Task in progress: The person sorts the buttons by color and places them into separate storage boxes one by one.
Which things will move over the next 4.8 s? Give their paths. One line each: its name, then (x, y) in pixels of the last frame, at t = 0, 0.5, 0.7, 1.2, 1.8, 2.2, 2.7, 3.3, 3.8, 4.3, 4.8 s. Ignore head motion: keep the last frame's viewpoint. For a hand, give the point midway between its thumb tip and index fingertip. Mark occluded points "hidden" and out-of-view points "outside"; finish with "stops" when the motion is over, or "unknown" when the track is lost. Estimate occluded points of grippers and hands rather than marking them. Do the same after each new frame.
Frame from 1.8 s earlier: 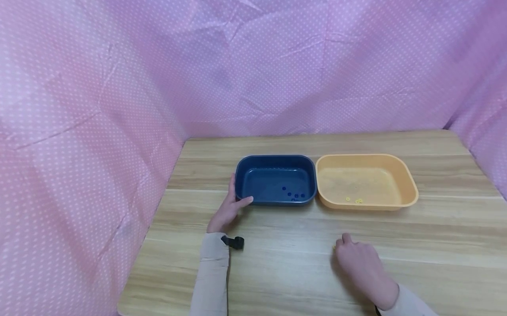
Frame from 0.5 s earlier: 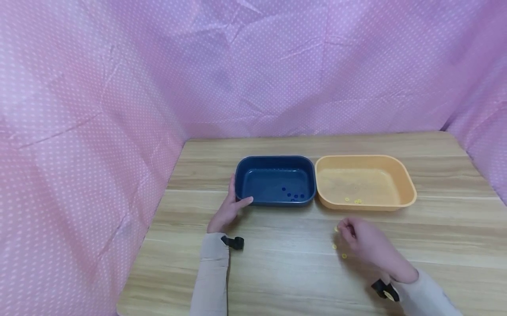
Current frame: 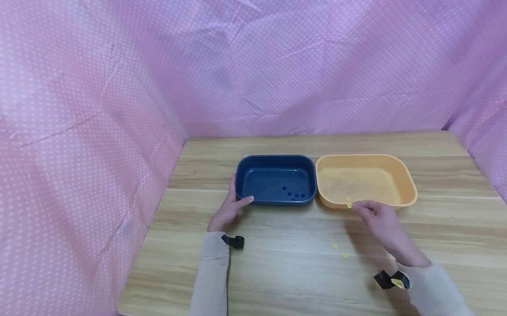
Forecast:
small yellow button: (349, 205) (367, 191) (372, 189) hidden hidden hidden hidden hidden hidden hidden hidden
small yellow button: (335, 246) (335, 246) (335, 246) (335, 246) (335, 246) (335, 246) hidden hidden hidden (340, 222) (363, 199)
right hand: (353, 207) (370, 195) (374, 193) (381, 192) (384, 193) (349, 222) (335, 250) (343, 245) (344, 246) (344, 225) (364, 206)

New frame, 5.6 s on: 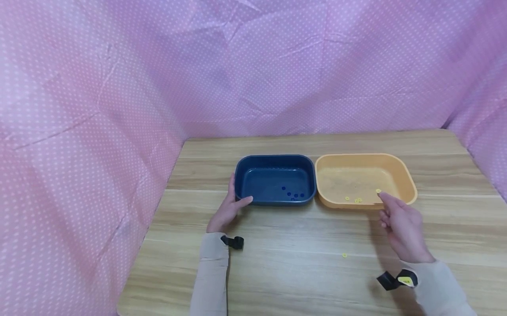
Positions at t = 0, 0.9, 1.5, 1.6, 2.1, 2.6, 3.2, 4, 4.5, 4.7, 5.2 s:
small yellow button: (345, 255) (345, 255) hidden hidden hidden hidden hidden (353, 210) (366, 198) (368, 195) (366, 189)
right hand: (381, 197) (360, 210) (343, 252) (344, 253) (348, 250) (351, 252) (349, 250) (357, 218) (369, 207) (370, 203) (369, 196)

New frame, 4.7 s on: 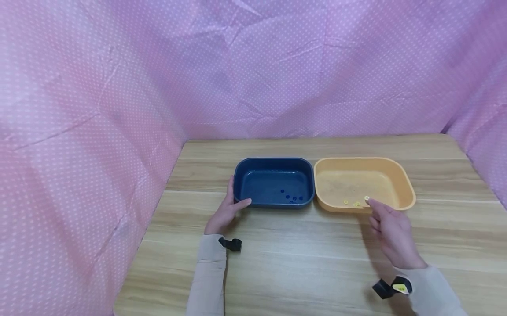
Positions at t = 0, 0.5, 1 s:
right hand: (369, 207) (367, 199) (366, 195)

